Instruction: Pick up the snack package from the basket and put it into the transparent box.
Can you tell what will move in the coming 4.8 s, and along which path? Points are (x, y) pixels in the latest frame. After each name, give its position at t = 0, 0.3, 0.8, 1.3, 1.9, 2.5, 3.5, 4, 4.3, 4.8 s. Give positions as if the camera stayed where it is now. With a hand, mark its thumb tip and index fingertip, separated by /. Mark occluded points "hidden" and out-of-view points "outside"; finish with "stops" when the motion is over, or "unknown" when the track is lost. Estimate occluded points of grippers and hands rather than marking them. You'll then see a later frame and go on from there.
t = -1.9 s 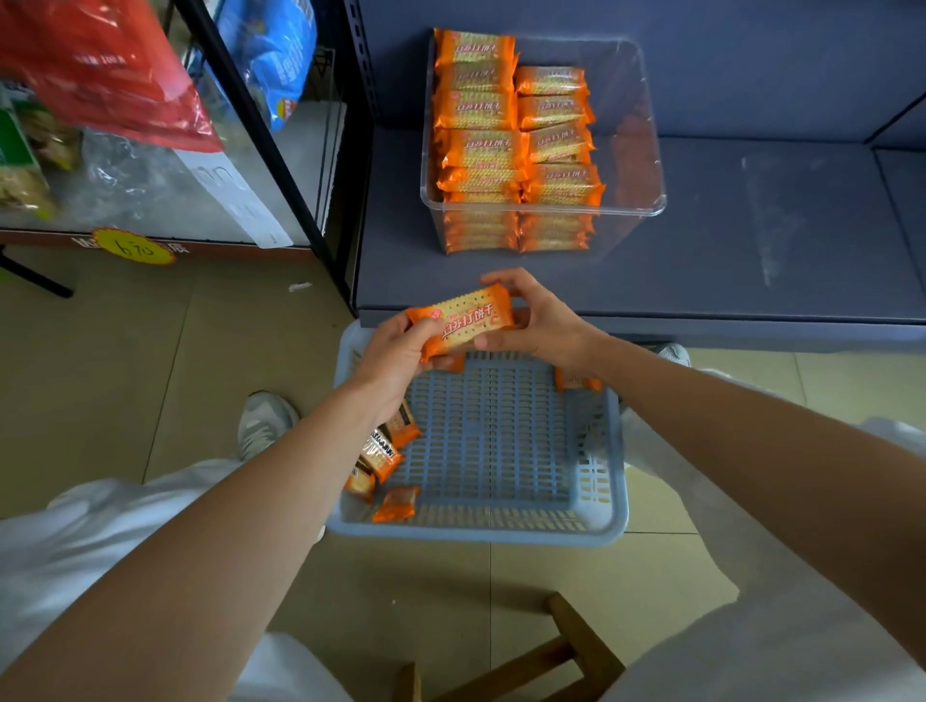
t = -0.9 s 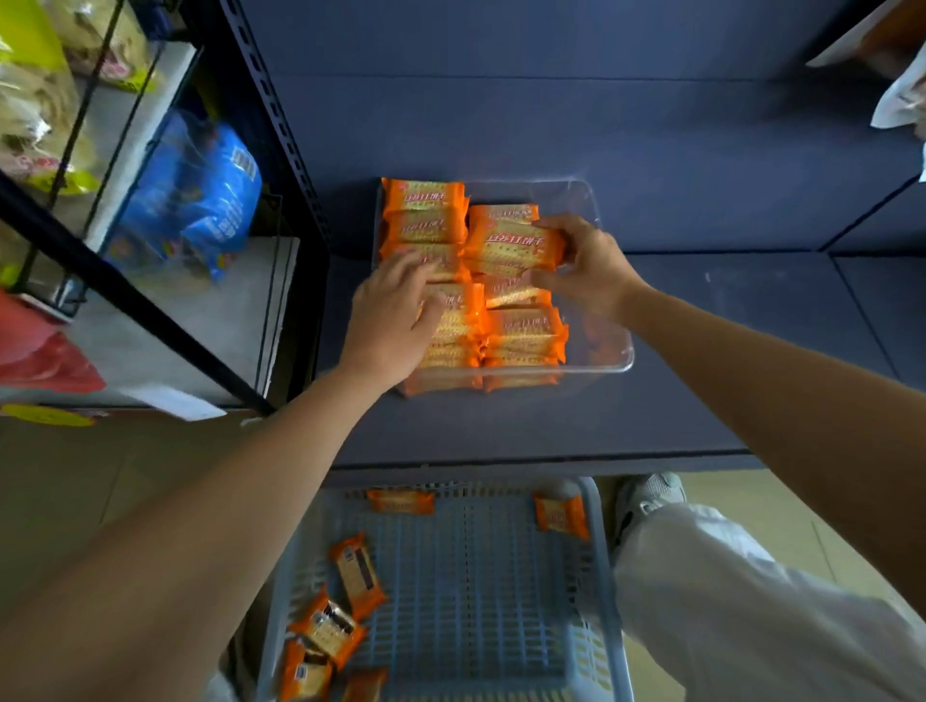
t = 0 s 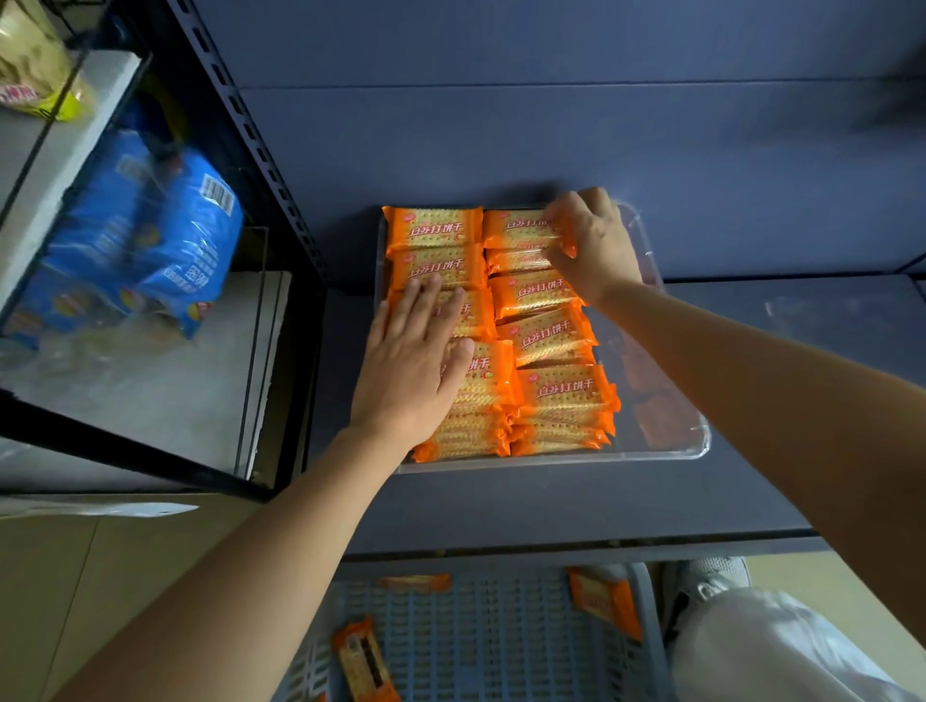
orange cracker pack: (365, 661) (365, 661) (365, 661) (365, 661) (385, 649) (373, 656) (373, 656) (373, 656) (391, 663) (402, 679)
orange cracker pack: outside outside outside outside outside (367, 693) outside outside (311, 701) (322, 682)
left hand: (470, 337)/(455, 283) (471, 338)/(459, 282) (358, 499)/(370, 457) outside/(282, 678) outside/(287, 666) outside/(290, 670) outside (281, 701)/outside (288, 693)/(281, 697) (297, 679)/(289, 682)
right hand: (553, 249)/(551, 213) (554, 256)/(555, 203) (447, 425)/(437, 427) outside/(370, 673) (398, 688)/(390, 661) (371, 688)/(377, 665) outside/(372, 682) (426, 686)/(404, 636) (430, 675)/(422, 624) (440, 632)/(433, 639)

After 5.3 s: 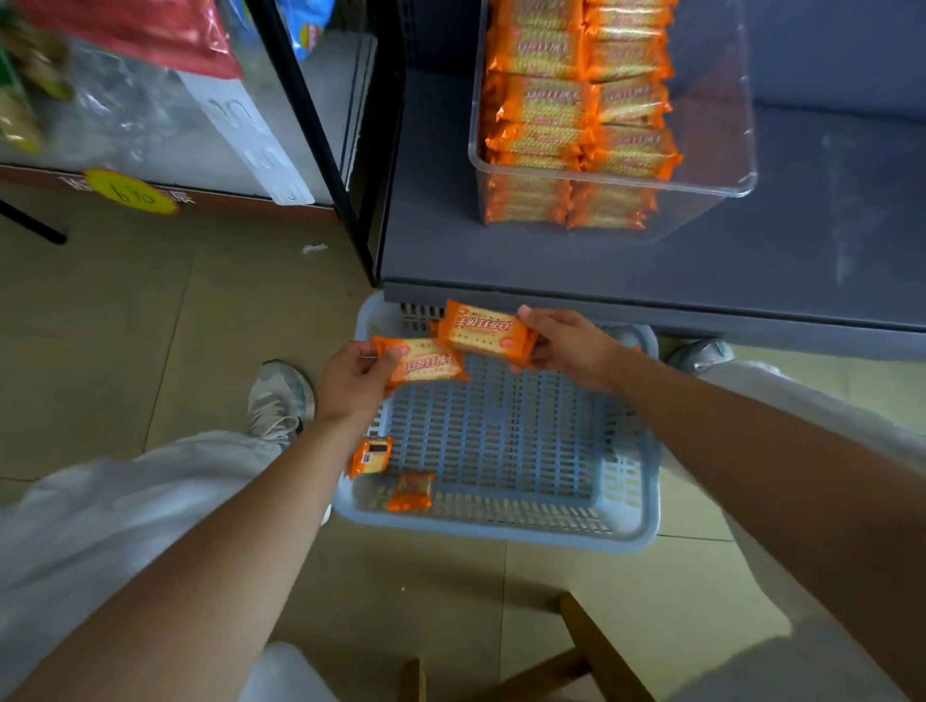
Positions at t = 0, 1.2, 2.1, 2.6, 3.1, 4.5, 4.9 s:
orange cracker pack: (486, 331) (549, 322) (577, 170) outside (637, 19) hidden hidden
orange cracker pack: (421, 360) (478, 359) (554, 207) (667, 14) (623, 67) hidden hidden
orange cracker pack: (456, 332) (456, 332) (456, 332) (456, 332) (456, 332) (456, 332) (445, 355)
left hand: (400, 345)/(392, 349) (476, 329)/(473, 329) (522, 159)/(519, 161) (598, 19)/outside (580, 73)/(564, 27) (370, 399)/(354, 360) (374, 406)/(360, 367)
right hand: (516, 312)/(502, 331) (535, 333)/(545, 304) (594, 213)/(602, 139) (688, 41)/(710, 1) (655, 62)/(674, 4) (457, 372)/(456, 337) (461, 382)/(453, 374)

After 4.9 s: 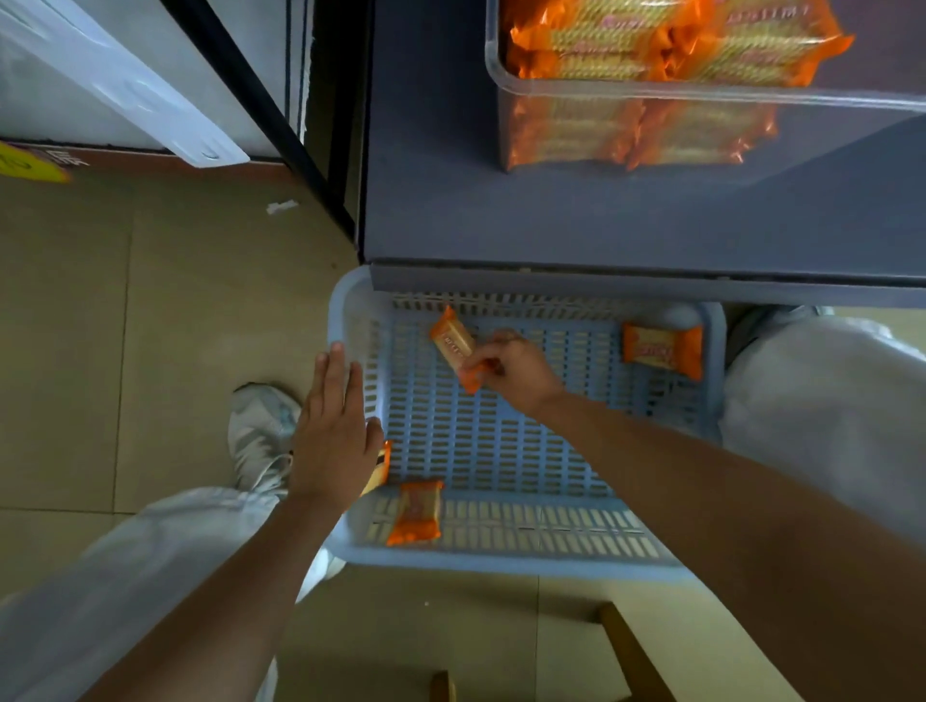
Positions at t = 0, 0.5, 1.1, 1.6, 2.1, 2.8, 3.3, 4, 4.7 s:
orange cracker pack: (457, 347) (438, 384) (502, 412) (541, 398) (533, 395) (598, 376) outside outside hidden
orange cracker pack: (661, 349) (661, 349) (661, 349) (653, 355) (583, 367) (607, 345) outside outside outside
left hand: (372, 419)/(351, 370) (435, 408)/(427, 404) (481, 404)/(469, 391) (527, 387)/(517, 377) (512, 363)/(511, 359) (596, 344)/(569, 314) (637, 3)/outside (636, 26)/outside (356, 401)/(361, 349)
right hand: (479, 378)/(469, 367) (459, 421)/(465, 381) (577, 385)/(579, 366) (680, 386)/(665, 341) (631, 398)/(620, 338) (632, 403)/(631, 310) outside outside (447, 379)/(438, 364)

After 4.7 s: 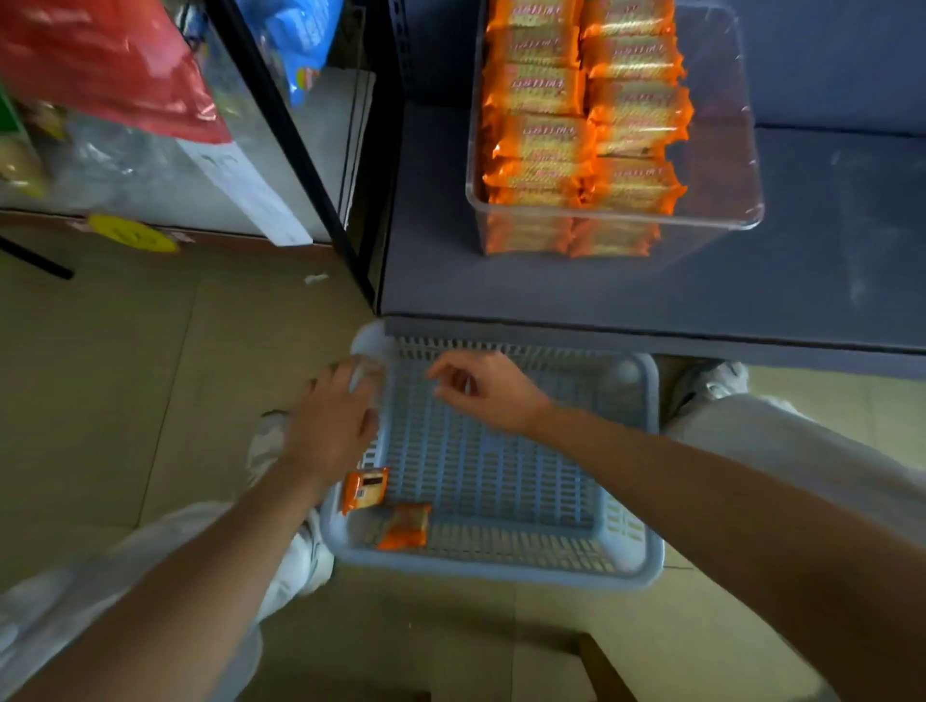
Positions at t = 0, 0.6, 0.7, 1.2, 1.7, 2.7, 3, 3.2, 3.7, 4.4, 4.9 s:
orange cracker pack: (405, 527) (401, 529) (407, 518) (411, 461) (386, 466) (371, 458) (299, 461) (299, 468) (310, 468) (357, 447) (427, 436)
orange cracker pack: (365, 489) (365, 489) (365, 489) (365, 489) (365, 489) (365, 489) (365, 489) (360, 491) (374, 484) (416, 435) (427, 424)
left hand: (369, 409)/(375, 372) (356, 486)/(351, 452) (355, 490)/(353, 448) (386, 474)/(383, 455) (381, 498)/(370, 455) (347, 462)/(341, 452) (277, 461)/(270, 458) (278, 467)/(270, 464) (289, 466)/(279, 460) (348, 439)/(341, 430) (407, 429)/(395, 413)
right hand: (438, 389)/(433, 380) (405, 536)/(398, 517) (414, 514)/(406, 508) (433, 436)/(425, 443) (395, 447)/(404, 430) (391, 451)/(396, 450) (360, 481)/(351, 470) (352, 483)/(350, 474) (388, 477)/(385, 472) (451, 416)/(451, 410) (470, 404)/(467, 401)

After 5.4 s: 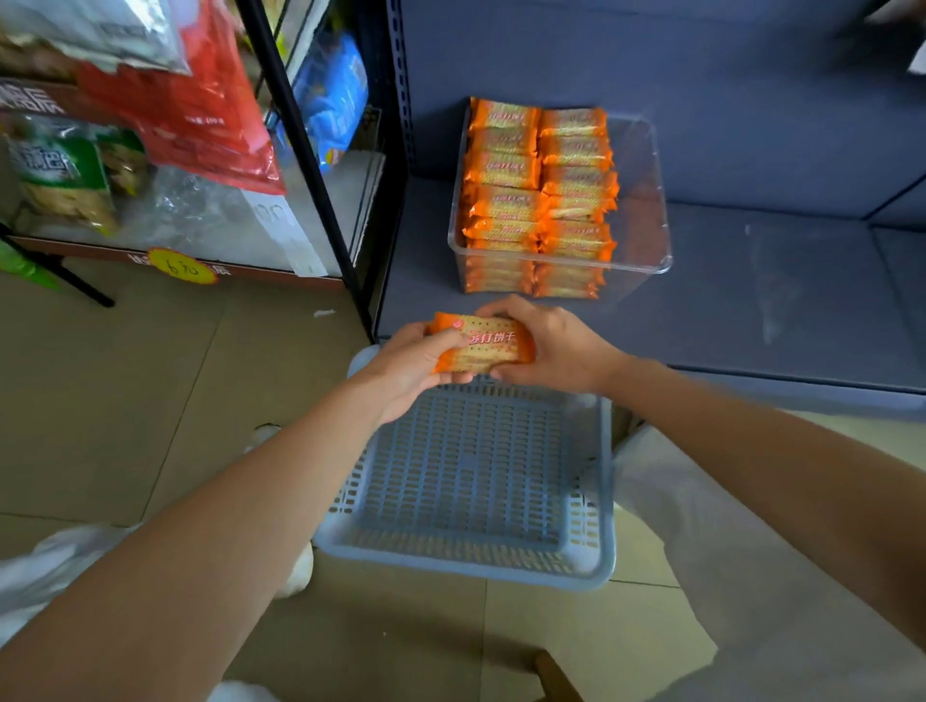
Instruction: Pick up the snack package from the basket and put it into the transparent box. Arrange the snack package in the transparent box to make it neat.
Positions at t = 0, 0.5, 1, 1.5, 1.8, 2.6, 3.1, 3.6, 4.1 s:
orange cracker pack: (482, 358) (602, 217) (576, 233) hidden hidden hidden hidden hidden hidden
orange cracker pack: (483, 340) (611, 196) (583, 204) (574, 191) stops
left hand: (473, 337)/(474, 338) (524, 228)/(527, 190) (521, 234)/(529, 194) (528, 215)/(529, 171) (529, 214)/(526, 171) (535, 185)/(527, 147) (531, 158)/(517, 126) (523, 135)/(510, 104) (532, 138)/(518, 108)
right hand: (490, 373)/(482, 313) (611, 229)/(613, 181) (584, 232)/(583, 182) (565, 237)/(567, 165) (555, 228)/(568, 171) (553, 184)/(563, 156) (566, 157)/(582, 127) (558, 136)/(576, 108) (548, 145)/(567, 111)

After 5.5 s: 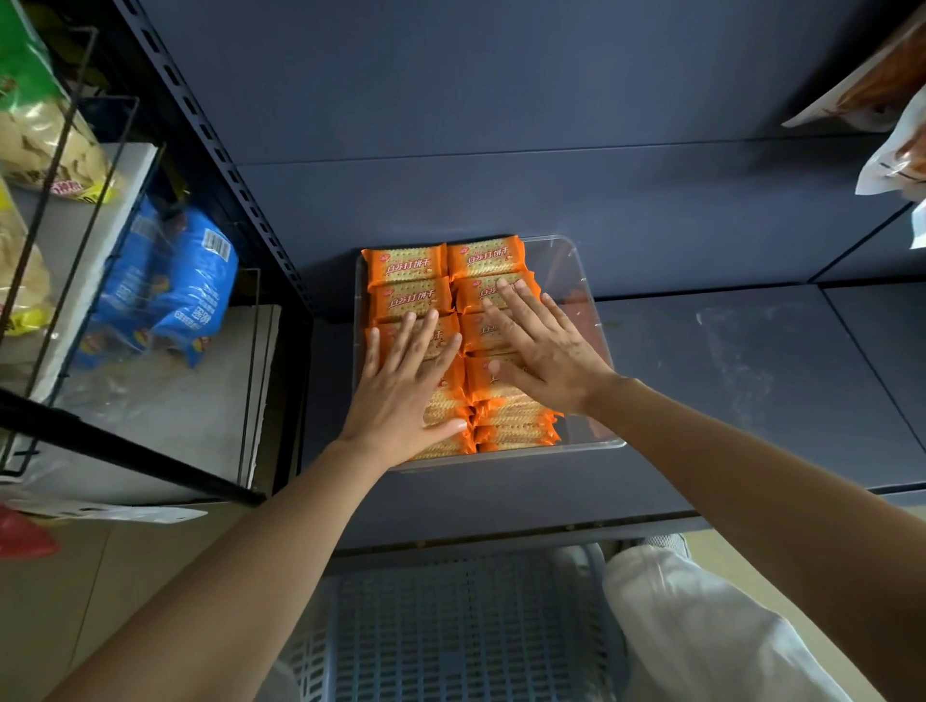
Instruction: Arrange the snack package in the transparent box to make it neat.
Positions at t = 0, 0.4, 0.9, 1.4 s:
left hand: (468, 419)/(455, 327) (462, 407)/(454, 343) (457, 387)/(445, 331) (447, 332)/(429, 287)
right hand: (487, 366)/(486, 299) (480, 388)/(474, 331) (478, 357)/(490, 305) (476, 316)/(495, 273)

